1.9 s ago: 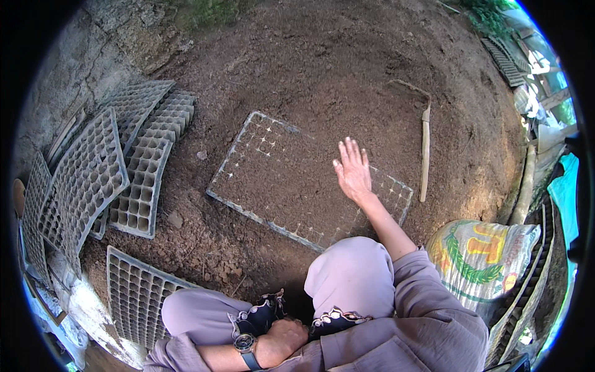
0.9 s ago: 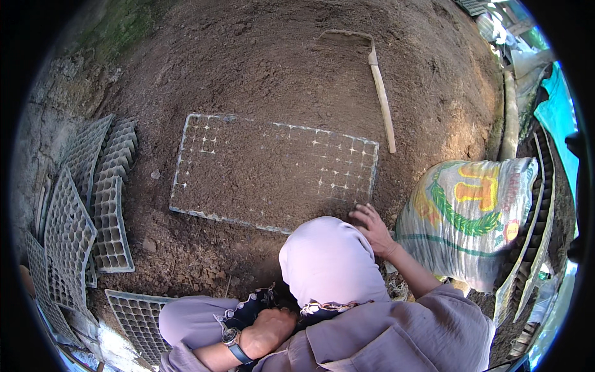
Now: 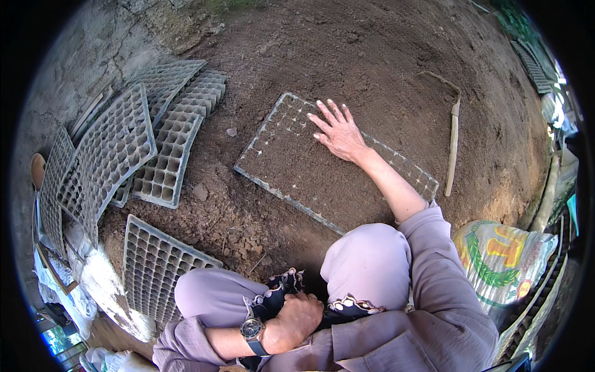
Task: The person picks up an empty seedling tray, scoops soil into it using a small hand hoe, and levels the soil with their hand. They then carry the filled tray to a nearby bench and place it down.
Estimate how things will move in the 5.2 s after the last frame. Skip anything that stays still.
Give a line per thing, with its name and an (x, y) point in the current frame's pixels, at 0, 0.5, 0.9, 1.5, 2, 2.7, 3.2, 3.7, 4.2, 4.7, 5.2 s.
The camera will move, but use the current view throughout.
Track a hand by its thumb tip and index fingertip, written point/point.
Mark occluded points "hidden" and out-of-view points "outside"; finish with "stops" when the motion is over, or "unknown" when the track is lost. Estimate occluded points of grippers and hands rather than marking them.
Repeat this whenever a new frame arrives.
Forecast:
soil-filled seedling tray: (333, 172) (333, 172) (333, 172) (333, 172) (333, 172) (333, 172) (333, 172) (340, 175) (337, 178) (335, 183) (334, 225)
left hand: (307, 314)/(308, 309) (312, 312)/(312, 306) (304, 313)/(305, 307) (302, 312)/(303, 305) (305, 313)/(308, 307) (295, 269)/(307, 248) (252, 144)/(250, 128) (250, 144)/(250, 132) (263, 140)/(259, 139) (262, 144)/(256, 143) (186, 225)/(181, 221)
right hand: (316, 140)/(310, 119) (264, 188)/(249, 174) (275, 119)/(269, 108) (279, 110)/(285, 87) (254, 171)/(247, 150) (397, 187)/(409, 170) (307, 230)/(302, 207) (410, 220)/(425, 207) (424, 219)/(421, 222) (421, 216)/(421, 220) (477, 228)/(479, 230)

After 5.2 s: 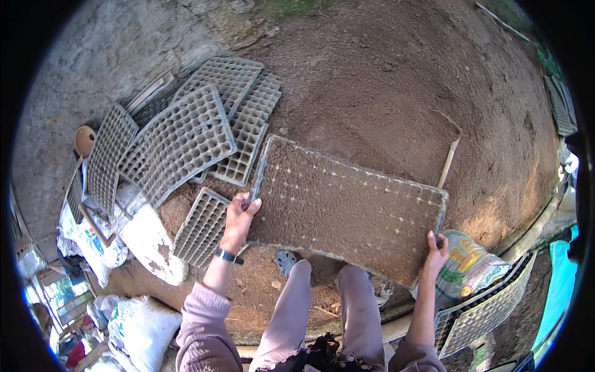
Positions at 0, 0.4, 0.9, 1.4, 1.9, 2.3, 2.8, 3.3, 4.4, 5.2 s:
soil-filled seedling tray: (344, 210) (362, 296) outside (124, 367) (122, 361) (102, 340) (89, 324) (79, 300) (75, 295) (74, 293)
left hand: (261, 201)/(256, 198) (209, 366)/(200, 353) unknown
right hand: (432, 234)/(435, 236) (517, 314)/(520, 311) unknown

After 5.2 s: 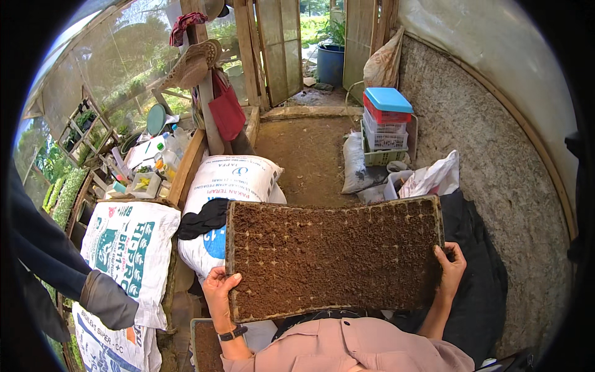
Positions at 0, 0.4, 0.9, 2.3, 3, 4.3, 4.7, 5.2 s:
soil-filled seedling tray: (335, 258) (337, 134) (319, 86) (249, 52) (219, 64) (139, 108) (114, 130) (88, 162)
left hand: (238, 283)/(228, 278) (269, 144)/(262, 141) (272, 100)/(266, 99) (234, 63)/(231, 63) (206, 75)/(203, 76) (145, 113)/(144, 113) (120, 134)/(120, 134) (96, 164)/(96, 163)
right hand: (440, 256)/(445, 258) (414, 142)/(417, 143) (365, 82)/(368, 82) (270, 42)/(271, 42) (237, 52)/(239, 51) (137, 100)/(137, 99) (110, 124)/(110, 123) (83, 159)/(83, 158)

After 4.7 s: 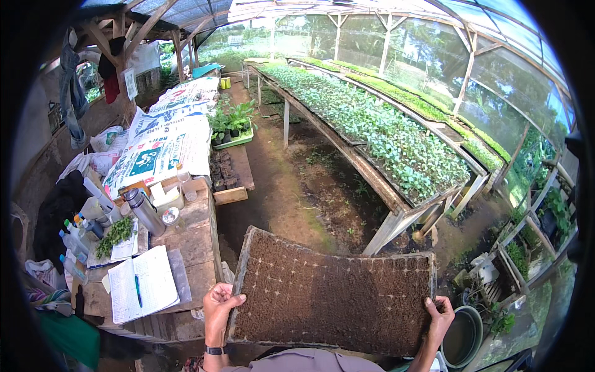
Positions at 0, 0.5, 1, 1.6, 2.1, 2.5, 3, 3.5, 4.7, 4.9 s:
soil-filled seedling tray: (333, 299) (330, 183) (308, 132) (285, 102) (269, 91) (257, 89) (252, 86) (249, 81) (241, 77) (237, 77)
left hand: (243, 296)/(234, 290) (269, 194)/(262, 192) (264, 147)/(259, 145) (251, 111)/(247, 109) (244, 99)/(241, 99) (237, 97)/(234, 97) (235, 89)/(233, 89) (235, 84)/(233, 84) (230, 80)/(229, 79) (228, 80)/(226, 80)
right hand: (426, 299)/(432, 300) (394, 177)/(398, 178) (350, 125)/(353, 124) (320, 96)/(322, 96) (293, 87)/(295, 86) (277, 85)/(279, 84) (273, 82)/(274, 82) (266, 79)/(267, 78) (253, 74)/(254, 74) (250, 74)/(251, 74)

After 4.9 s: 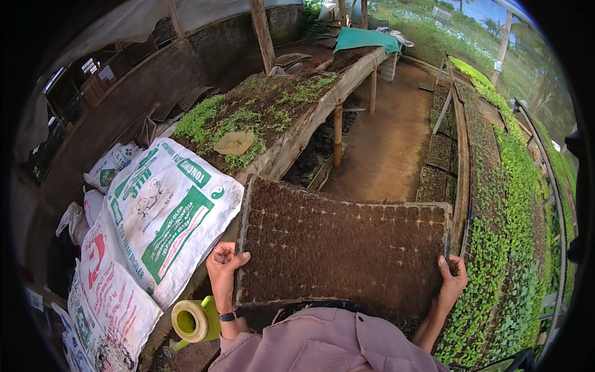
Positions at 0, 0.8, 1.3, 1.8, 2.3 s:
soil-filled seedling tray: (343, 249) (310, 108) (301, 88) (296, 107) (295, 104)
left hand: (246, 254)/(237, 248) (255, 136)/(250, 136) (261, 123)/(257, 124) (267, 132)/(261, 139) (263, 150)/(253, 158)
right hand: (442, 257)/(447, 260) (370, 88)/(373, 88) (330, 63)/(332, 63) (313, 79)/(315, 82) (282, 107)/(278, 104)

